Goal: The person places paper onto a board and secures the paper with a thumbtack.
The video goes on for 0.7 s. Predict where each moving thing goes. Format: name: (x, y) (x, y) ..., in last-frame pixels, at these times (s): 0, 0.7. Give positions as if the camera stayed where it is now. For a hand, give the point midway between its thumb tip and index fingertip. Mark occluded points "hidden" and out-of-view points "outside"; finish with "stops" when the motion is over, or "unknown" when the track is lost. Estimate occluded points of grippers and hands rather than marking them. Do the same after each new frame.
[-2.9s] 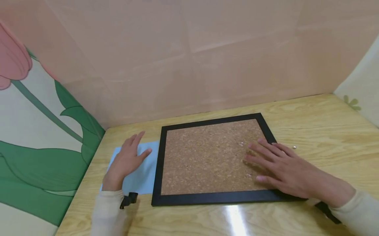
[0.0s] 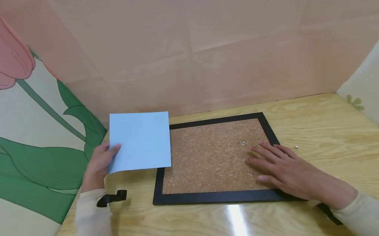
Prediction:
light blue paper sheet: (140, 142) (192, 148)
left hand: (129, 143) (180, 143)

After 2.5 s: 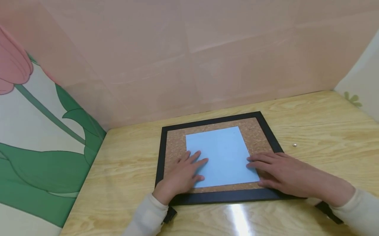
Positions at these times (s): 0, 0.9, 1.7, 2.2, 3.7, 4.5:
silver thumbtack: (295, 145) (295, 145) (293, 147) (293, 145) (254, 135) (237, 134)
right hand: (262, 175) (306, 145) (305, 147) (307, 146) (265, 136) (247, 132)

